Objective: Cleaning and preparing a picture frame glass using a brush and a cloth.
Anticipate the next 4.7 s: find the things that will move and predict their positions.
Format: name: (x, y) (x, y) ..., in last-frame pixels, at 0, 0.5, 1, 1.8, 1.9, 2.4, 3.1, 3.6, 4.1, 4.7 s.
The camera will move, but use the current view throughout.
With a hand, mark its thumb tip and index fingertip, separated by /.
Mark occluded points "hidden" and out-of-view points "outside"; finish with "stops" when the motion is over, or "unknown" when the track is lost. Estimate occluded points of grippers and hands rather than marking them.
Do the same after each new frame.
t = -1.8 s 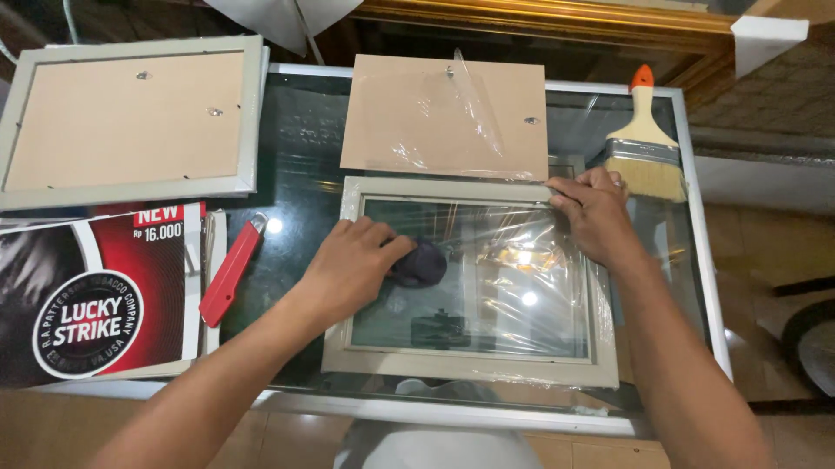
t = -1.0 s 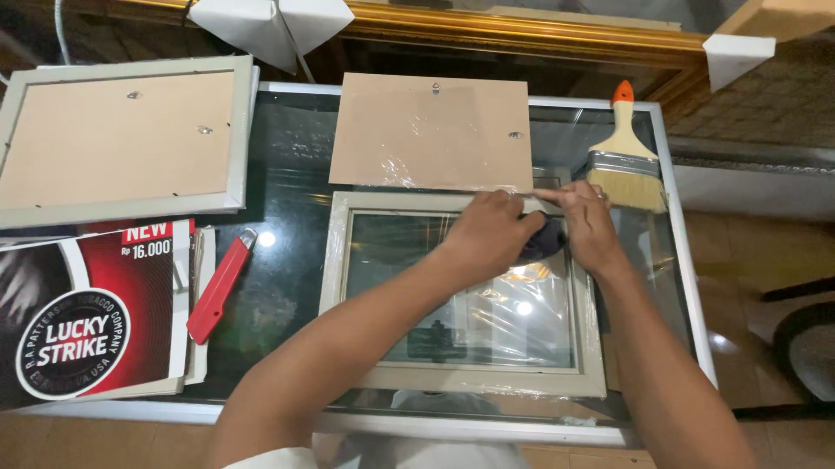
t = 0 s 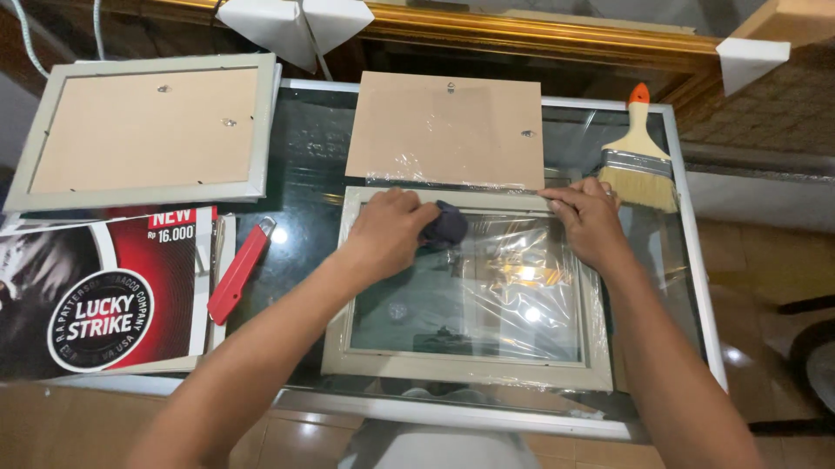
dark navy cloth: (444, 227) (567, 247) (401, 228) (442, 329) (395, 325) (555, 256) (452, 236) (533, 291) (454, 311) (427, 261)
left hand: (423, 238)/(431, 215) (547, 240)/(559, 227) (377, 252)/(378, 221) (408, 333)/(433, 315) (358, 333)/(381, 312) (535, 239)/(548, 235) (427, 239)/(442, 222) (506, 284)/(525, 274) (433, 305)/(444, 303) (421, 294)/(400, 265)
right hand: (553, 205)/(542, 196) (574, 190)/(544, 189) (545, 209)/(543, 197) (546, 209)/(545, 196) (546, 209)/(545, 197) (548, 206)/(543, 194) stops

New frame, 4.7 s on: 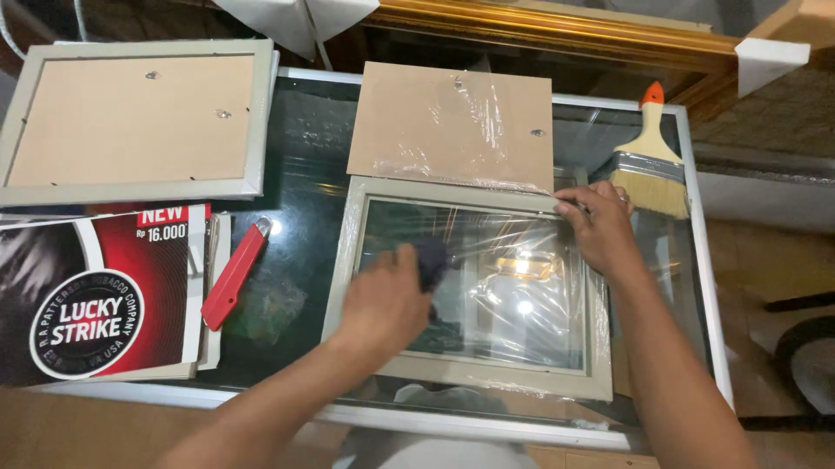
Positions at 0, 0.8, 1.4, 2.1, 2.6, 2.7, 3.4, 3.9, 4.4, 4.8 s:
dark navy cloth: (429, 263) (521, 248) (526, 231) (524, 233) (381, 250) (381, 252) (488, 244) (531, 268) (379, 223) (368, 290)
left hand: (423, 297)/(402, 267) (510, 275)/(497, 255) (519, 259)/(507, 233) (353, 183)/(351, 175) (364, 188)/(361, 185) (365, 188)/(361, 186) (364, 183)/(361, 181) stops
right hand: (559, 208)/(555, 199) (557, 210)/(551, 198) (556, 209)/(551, 198) (521, 252)/(533, 208) (379, 276)/(372, 235) (395, 268)/(371, 233) (460, 253)/(503, 224) (519, 281)/(541, 251) (388, 235)/(374, 205) (386, 306)/(358, 277)

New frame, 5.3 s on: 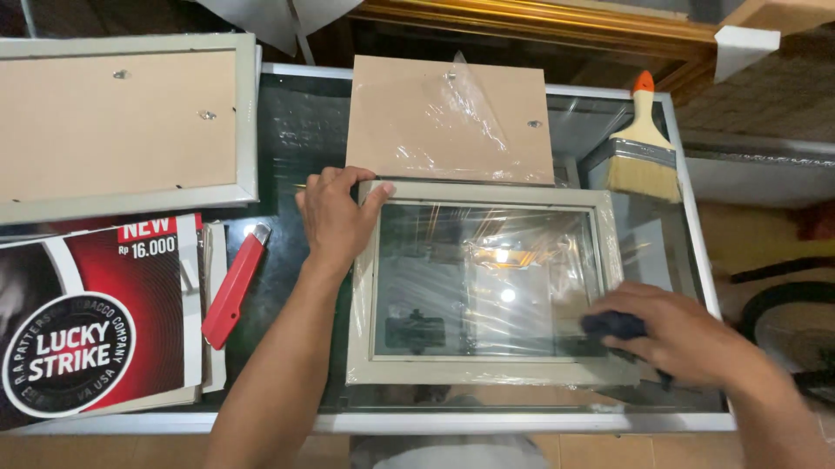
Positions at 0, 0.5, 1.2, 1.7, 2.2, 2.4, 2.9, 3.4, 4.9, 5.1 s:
dark navy cloth: (614, 328) (404, 336) (472, 262) (576, 257) (384, 224) (496, 230) (414, 224) (379, 351) (562, 348) (415, 326)
left hand: (389, 190)/(371, 181) (382, 190)/(363, 182) (379, 193)/(361, 186) (380, 194)/(363, 186) (373, 192)/(363, 189) (383, 193)/(362, 187) (369, 185)/(360, 185) (361, 184)/(357, 183) (373, 189)/(354, 185) (373, 189)/(354, 185)
right hand: (618, 344)/(593, 320) (421, 349)/(388, 330) (462, 275)/(479, 249) (571, 248)/(594, 241) (378, 237)/(391, 213) (488, 231)/(505, 216) (402, 233)/(418, 216) (393, 378)/(376, 347) (573, 365)/(546, 337) (427, 347)/(414, 334)

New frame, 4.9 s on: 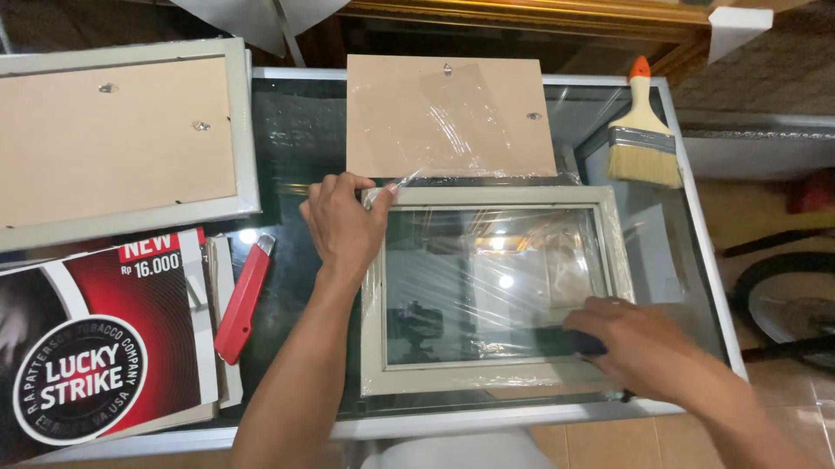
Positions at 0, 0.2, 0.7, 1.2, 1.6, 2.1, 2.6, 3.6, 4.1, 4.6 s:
dark navy cloth: (586, 343) (440, 328) (607, 315) (398, 309) (572, 281) (457, 288) (405, 271) (418, 248) (471, 235) (588, 234)
right hand: (598, 359)/(568, 332) (454, 349)/(440, 336) (621, 332)/(590, 305) (425, 314)/(391, 302) (592, 297)/(574, 277) (485, 300)/(457, 272) (430, 281)/(409, 257) (425, 262)/(421, 239) (489, 255)/(491, 226) (583, 237)/(590, 221)

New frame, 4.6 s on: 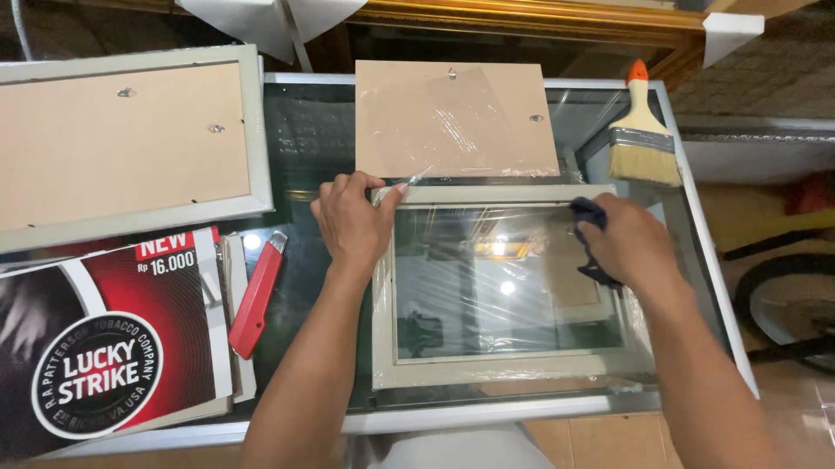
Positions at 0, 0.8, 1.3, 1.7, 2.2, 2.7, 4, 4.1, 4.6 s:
dark navy cloth: (591, 228) (398, 216) (400, 334) (401, 217) (404, 216) (584, 227) (416, 325) (474, 319) (456, 298)
left hand: (402, 194)/(379, 191) (385, 188)/(383, 188) (377, 185)/(377, 183) (385, 187)/(380, 191) (384, 187)/(379, 191) (398, 188)/(379, 188) stops
right hand: (587, 231)/(593, 216) (411, 230)/(410, 216) (425, 354)/(417, 340) (419, 223)/(398, 210) (403, 229)/(410, 200) (580, 227)/(577, 203) (438, 339)/(413, 330) (494, 339)/(468, 321) (473, 317)/(452, 295)

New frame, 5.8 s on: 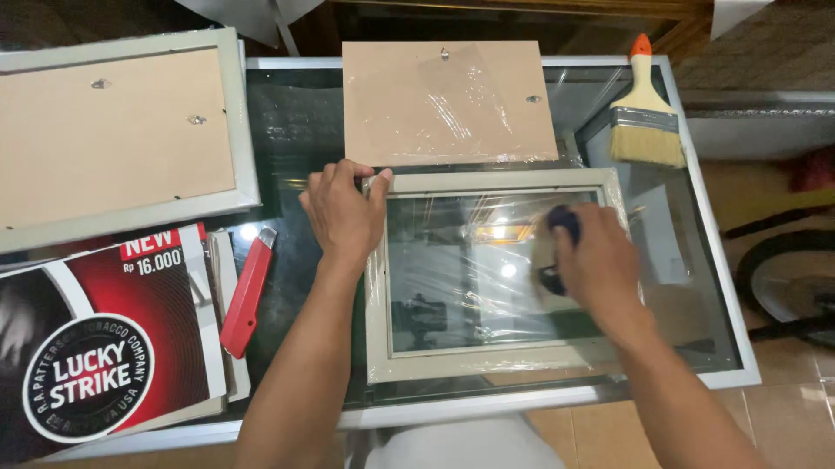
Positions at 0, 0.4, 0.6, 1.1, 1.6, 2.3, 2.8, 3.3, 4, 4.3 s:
dark navy cloth: (562, 234) (398, 234) (450, 227) (411, 223) (573, 211) (417, 316) (496, 248) (492, 229) stops
left hand: (388, 178)/(369, 179) (387, 178)/(368, 178) (385, 176)/(367, 178) (389, 176)/(369, 179) (387, 176)/(368, 179) (375, 174)/(365, 178) (486, 251)/(473, 205) (424, 181)/(440, 202) (482, 225)/(477, 228) (475, 222)/(481, 241)
right hand: (560, 237)/(574, 216) (403, 257)/(408, 229) (453, 239)/(460, 213) (412, 236)/(417, 206) (569, 215)/(585, 195) (436, 333)/(411, 308) (532, 202)/(510, 210) (537, 233)/(539, 208) (512, 264)/(526, 206) (518, 234)/(539, 219)

